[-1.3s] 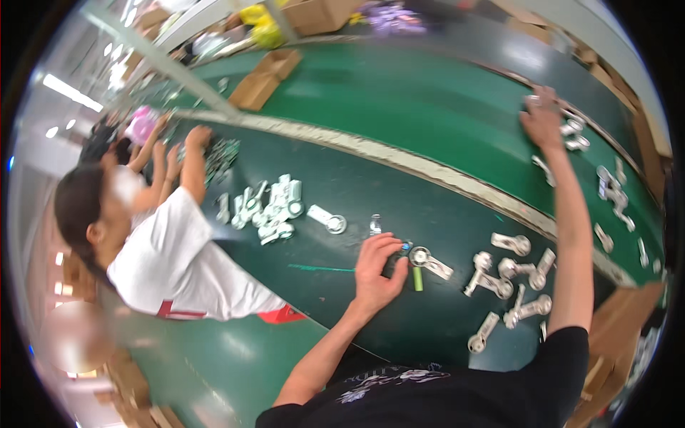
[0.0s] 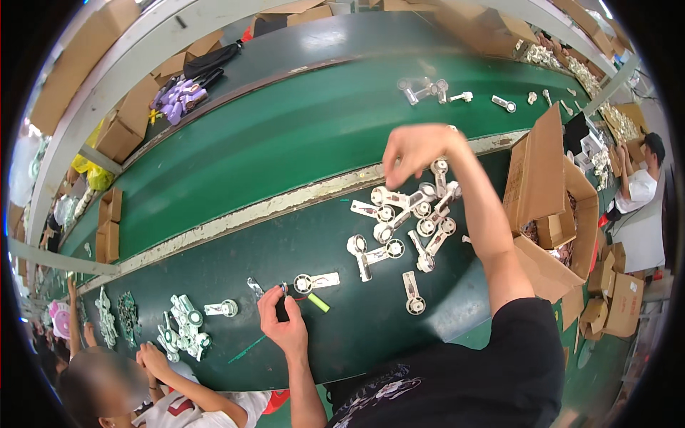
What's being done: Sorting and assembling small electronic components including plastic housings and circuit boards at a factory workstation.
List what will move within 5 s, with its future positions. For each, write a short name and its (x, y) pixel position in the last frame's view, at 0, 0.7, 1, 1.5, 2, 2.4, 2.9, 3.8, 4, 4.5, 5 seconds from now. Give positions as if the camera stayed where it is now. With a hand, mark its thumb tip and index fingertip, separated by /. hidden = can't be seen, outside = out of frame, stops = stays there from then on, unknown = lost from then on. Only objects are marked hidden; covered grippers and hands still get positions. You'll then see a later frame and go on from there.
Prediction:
small green circuit board: (284, 289) (294, 286) (293, 281) (299, 274) (299, 283) (301, 280) (294, 277) (301, 297) (302, 295) stops
white plastic fan housing: (316, 281) (316, 281) (316, 281) (316, 281) (316, 281) (316, 281) (316, 281) (316, 281) (315, 285) (325, 295) (325, 295)
bunch of white housings: (425, 91) (422, 123) (431, 151) (399, 208) stops
white plastic fan housing: (503, 104) (503, 104) (503, 104) (503, 104) (459, 95) (416, 134) (408, 193) hidden hidden hidden hidden
left hand: (286, 299)/(283, 290) (296, 295)/(293, 286) (295, 293)/(293, 285) (300, 286)/(297, 278) (300, 291)/(294, 286) (304, 286)/(299, 283) (299, 284)/(289, 276) (309, 302)/(296, 293) (308, 302)/(296, 292) (308, 303)/(297, 292) (303, 300)/(297, 288)
right hand: (393, 185)/(394, 182) (404, 105)/(407, 90) (404, 139)/(410, 144) (444, 98)/(442, 83) (458, 100)/(464, 98) (429, 132)/(434, 131) (424, 177)/(418, 160) (334, 279)/(330, 275) (331, 282)/(325, 279) stops

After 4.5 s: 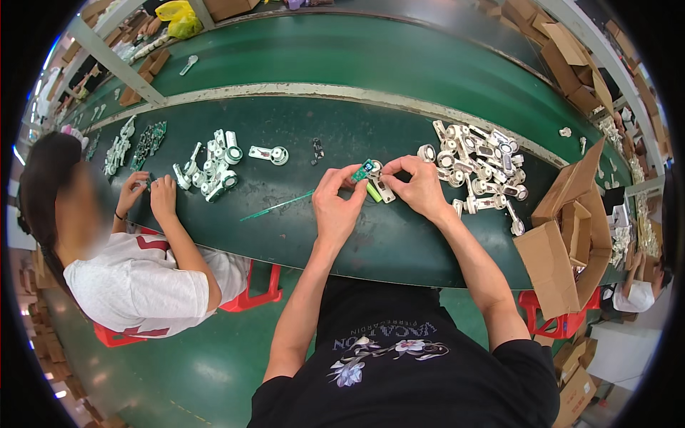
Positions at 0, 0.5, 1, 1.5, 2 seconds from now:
lime green battery: (374, 192) (374, 192) (356, 201) (355, 206) (361, 208)
left hand: (363, 181)/(360, 165) (359, 176)/(359, 164) (352, 169)/(361, 167) (355, 173)/(362, 169) (367, 182)/(371, 167)

